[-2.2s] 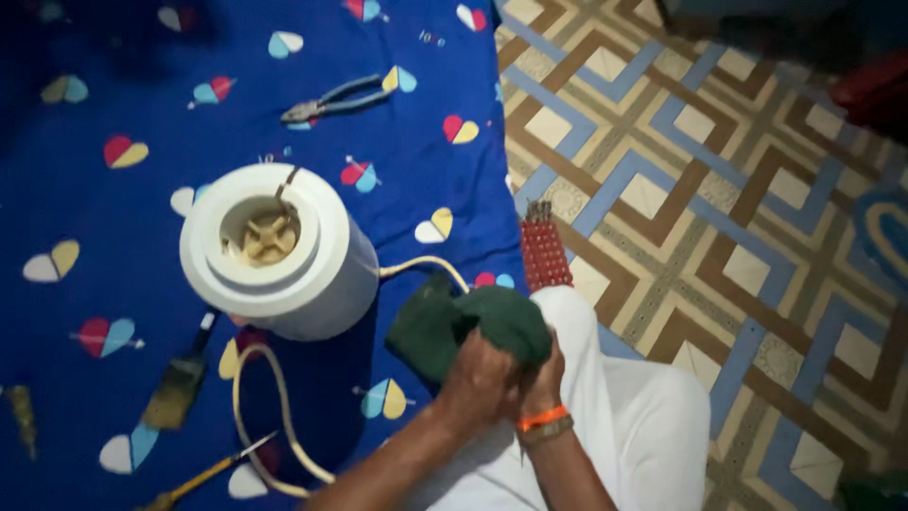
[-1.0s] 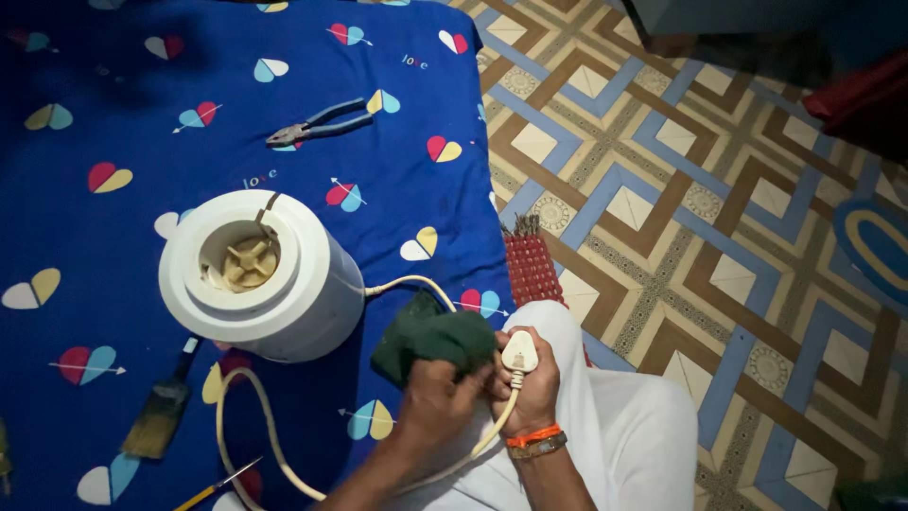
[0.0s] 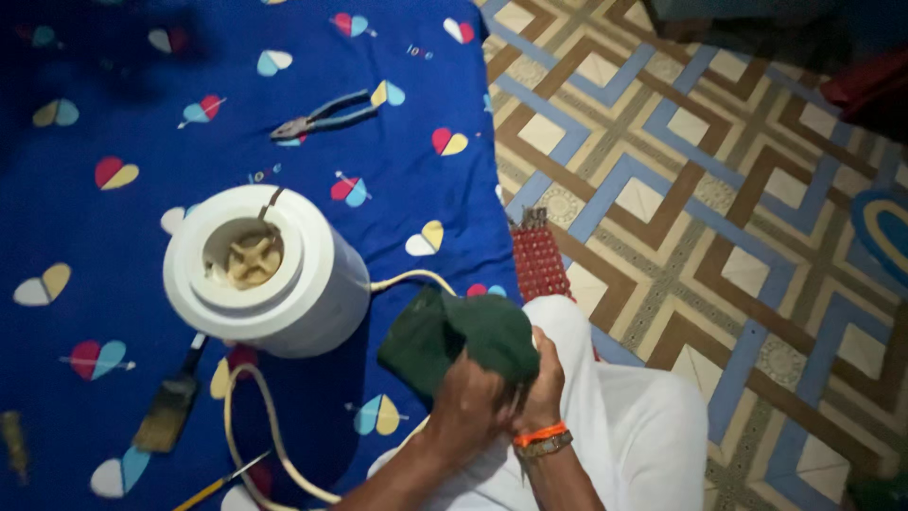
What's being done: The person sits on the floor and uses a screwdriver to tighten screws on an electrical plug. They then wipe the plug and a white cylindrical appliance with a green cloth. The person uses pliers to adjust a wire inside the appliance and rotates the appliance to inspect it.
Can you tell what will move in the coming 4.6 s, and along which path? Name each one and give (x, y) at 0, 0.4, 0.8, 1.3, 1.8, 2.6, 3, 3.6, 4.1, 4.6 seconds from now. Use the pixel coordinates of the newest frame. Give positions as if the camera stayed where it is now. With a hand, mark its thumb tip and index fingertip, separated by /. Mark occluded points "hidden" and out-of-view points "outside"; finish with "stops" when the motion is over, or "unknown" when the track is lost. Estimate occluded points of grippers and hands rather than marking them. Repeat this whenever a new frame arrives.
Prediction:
green cloth: (457, 336) (450, 345) (453, 335) (444, 342) (458, 335) (465, 347) (467, 345) (429, 332) stops
white electrical plug with cord: (535, 341) (529, 352) (538, 344) (531, 348) hidden hidden hidden (468, 373) (456, 353) (462, 362)
left hand: (508, 365)/(514, 345) (508, 378)/(509, 364) (499, 389)/(495, 381) (502, 377)/(507, 364) (511, 381)/(512, 361) (522, 402)/(525, 379) (515, 398)/(524, 376) (446, 359)/(448, 364) (442, 333)/(424, 356) (437, 370)/(421, 368)
right hand: (540, 327)/(510, 315) (541, 336)/(520, 332) (541, 333)/(521, 338) (543, 329)/(520, 330) (546, 338)/(522, 325) (542, 337)/(519, 332) (546, 345)/(519, 325) (449, 379)/(454, 341) (447, 377)/(459, 337) (454, 376)/(460, 337)

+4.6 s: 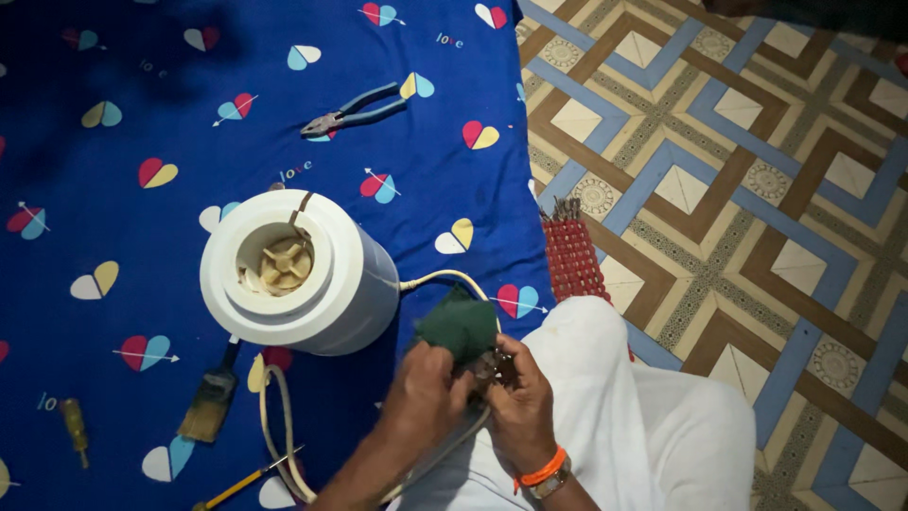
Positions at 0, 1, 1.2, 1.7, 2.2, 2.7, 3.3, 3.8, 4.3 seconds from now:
green cloth: (457, 326) (463, 347) (465, 332) (454, 354) (434, 339) (454, 345) (450, 357) (450, 353) (448, 372)
white electrical plug with cord: (492, 365) (508, 363) (511, 363) (497, 359) (489, 366) (475, 376) (486, 355) (481, 346) (492, 350)
left hand: (466, 373)/(450, 370) (490, 395)/(477, 402) (490, 377)/(478, 385) (449, 397)/(454, 388) (452, 394)/(459, 376) (469, 380)/(468, 370) (470, 394)/(457, 392) (486, 402)/(457, 390) (429, 356)/(445, 359)
right hand: (484, 379)/(490, 339) (511, 384)/(506, 338) (500, 376)/(505, 336) (482, 381)/(496, 339) (481, 382)/(485, 339) (486, 383)/(480, 344) (481, 377)/(479, 342) (488, 389)/(486, 336) (476, 372)/(480, 355)

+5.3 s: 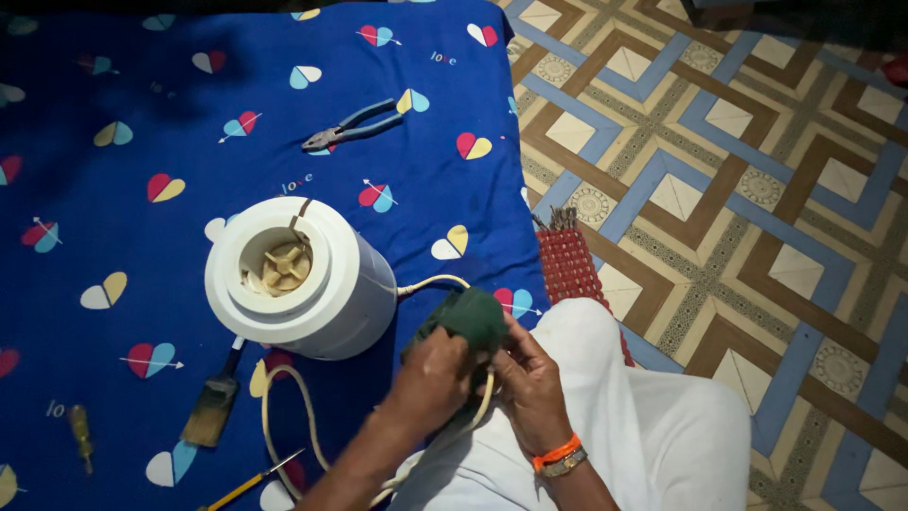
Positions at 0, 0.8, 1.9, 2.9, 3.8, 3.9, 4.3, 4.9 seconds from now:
green cloth: (465, 324) (454, 330) (76, 460) (310, 421) (368, 423) (370, 419) (347, 435) (181, 493)
white electrical plug with cord: (492, 359) (501, 326) hidden (337, 390) (384, 391) (391, 395) (395, 438) (424, 433)
left hand: (476, 362)/(466, 359) (481, 373)/(471, 368) (307, 435)/(291, 437) (344, 374)/(338, 386) (377, 384)/(376, 404) (389, 384)/(391, 392) (393, 438)/(387, 402) (150, 489)/(168, 468)
right hand: (495, 352)/(495, 313) (494, 356)/(497, 316) (427, 340)/(434, 314) (495, 268)/(488, 231) (584, 220)/(588, 196) (549, 257)/(499, 258) (454, 317)/(447, 329) (420, 387)/(414, 368)

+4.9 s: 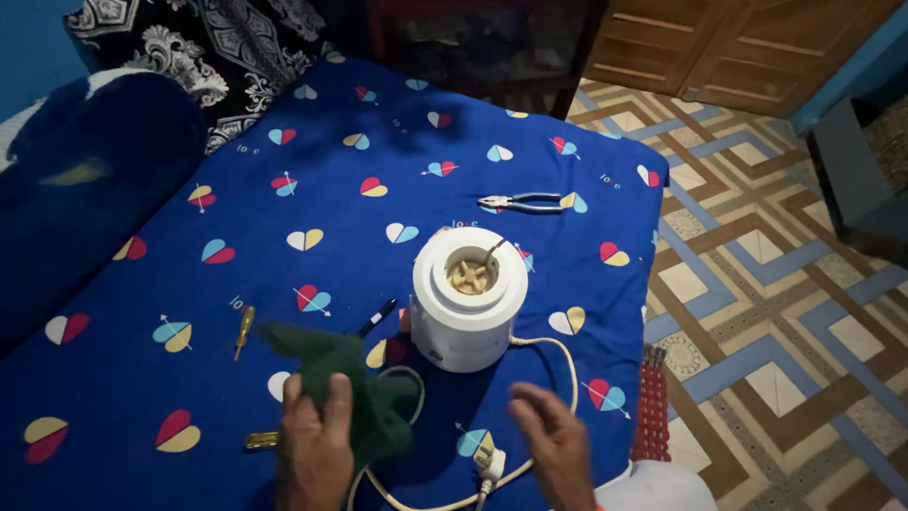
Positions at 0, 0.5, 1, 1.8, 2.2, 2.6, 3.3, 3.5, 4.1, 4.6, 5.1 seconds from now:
green cloth: (348, 390) (398, 376) (378, 363) (408, 344) (414, 297) (404, 357) (428, 249) (464, 230) (460, 234) (483, 234) (410, 336)
white cylindrical mixer base: (467, 298) (467, 298) (460, 282) (464, 284) (470, 290) (473, 290) (467, 289) (471, 291) (471, 291) (469, 293) (463, 279)
left hand: (339, 375)/(341, 370) (406, 357)/(413, 372) (426, 308)/(402, 303) (479, 334)/(476, 339) (433, 317)/(431, 312) (430, 271)/(420, 273) (427, 274)/(430, 266) (466, 260)/(465, 246) (443, 272)/(448, 261) (460, 265)/(466, 252) (472, 371)/(469, 353)
right hand: (519, 412)/(515, 396) (500, 324)/(506, 297) (494, 259)/(498, 233) (497, 261)/(496, 235) (498, 264)/(501, 239) (499, 271)/(504, 240) (499, 270)/(506, 242) (500, 273)/(506, 245) (496, 274)/(504, 248) (497, 273)/(506, 246) (509, 284)/(515, 260)

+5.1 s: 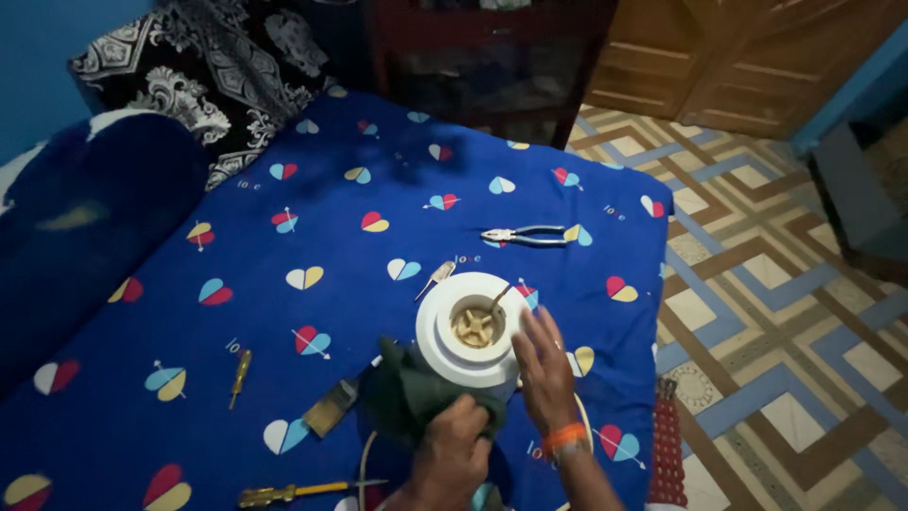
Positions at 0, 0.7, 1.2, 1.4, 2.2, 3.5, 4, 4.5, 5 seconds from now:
green cloth: (418, 395) (534, 427) (531, 282) (552, 316) (505, 355) (498, 373) (502, 364) (525, 363) (523, 370)
white cylindrical mixer base: (472, 335) (482, 343) (487, 341) (472, 354) (470, 401) (487, 407) (488, 401) (497, 405) (504, 416)
left hand: (484, 433)/(481, 413) (472, 304)/(456, 273) (468, 314)/(473, 286) (426, 364)/(416, 304) (425, 445)/(424, 432) (483, 484)/(487, 455) (484, 486)/(490, 436) (457, 474)/(490, 415) (471, 492)/(503, 436)
right hand: (520, 340)/(525, 314) (559, 416)/(558, 401) (527, 298)/(515, 312) (538, 338)/(534, 327) (512, 389)/(520, 350) (522, 423)/(507, 401) (519, 402)/(513, 396) (551, 404)/(540, 389) (541, 407)/(532, 401)

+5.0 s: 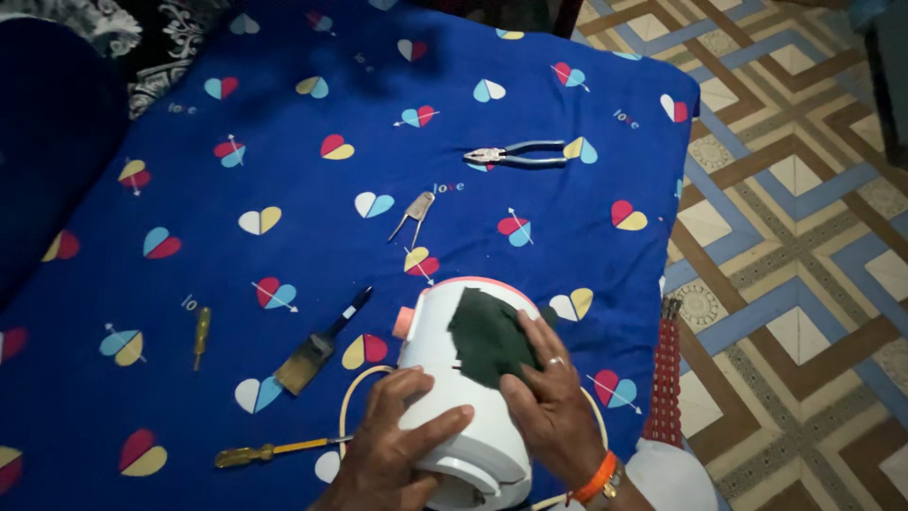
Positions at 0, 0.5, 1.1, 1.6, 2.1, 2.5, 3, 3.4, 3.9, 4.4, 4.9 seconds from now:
green cloth: (490, 338) (465, 331) (462, 312) (552, 352) (516, 301) (520, 366) (573, 348) (553, 259) (533, 358) (442, 458) (442, 458)
white cylindrical mixer base: (468, 390) (461, 394) (458, 397) (455, 382) (475, 395) (475, 364) (511, 339) (513, 324) (510, 295) (490, 314) (487, 299)
left hand: (431, 475)/(465, 419) (474, 488)/(472, 444) (475, 473)/(452, 437) (452, 472)/(459, 423) (426, 440)/(473, 380) (415, 364)/(455, 298) (487, 313)/(518, 243) (495, 291)/(523, 226) (508, 236)/(508, 197) (423, 270)/(416, 246) (311, 373)/(298, 345)
right hand: (510, 384)/(500, 372) (492, 381)/(492, 360) (489, 358)/(491, 331) (544, 395)/(555, 372) (524, 352)/(529, 321) (505, 417)/(513, 366) (553, 373)/(565, 333) (553, 273)/(538, 254) (518, 390)/(525, 374) (499, 400)/(529, 357) (482, 350)/(513, 301)

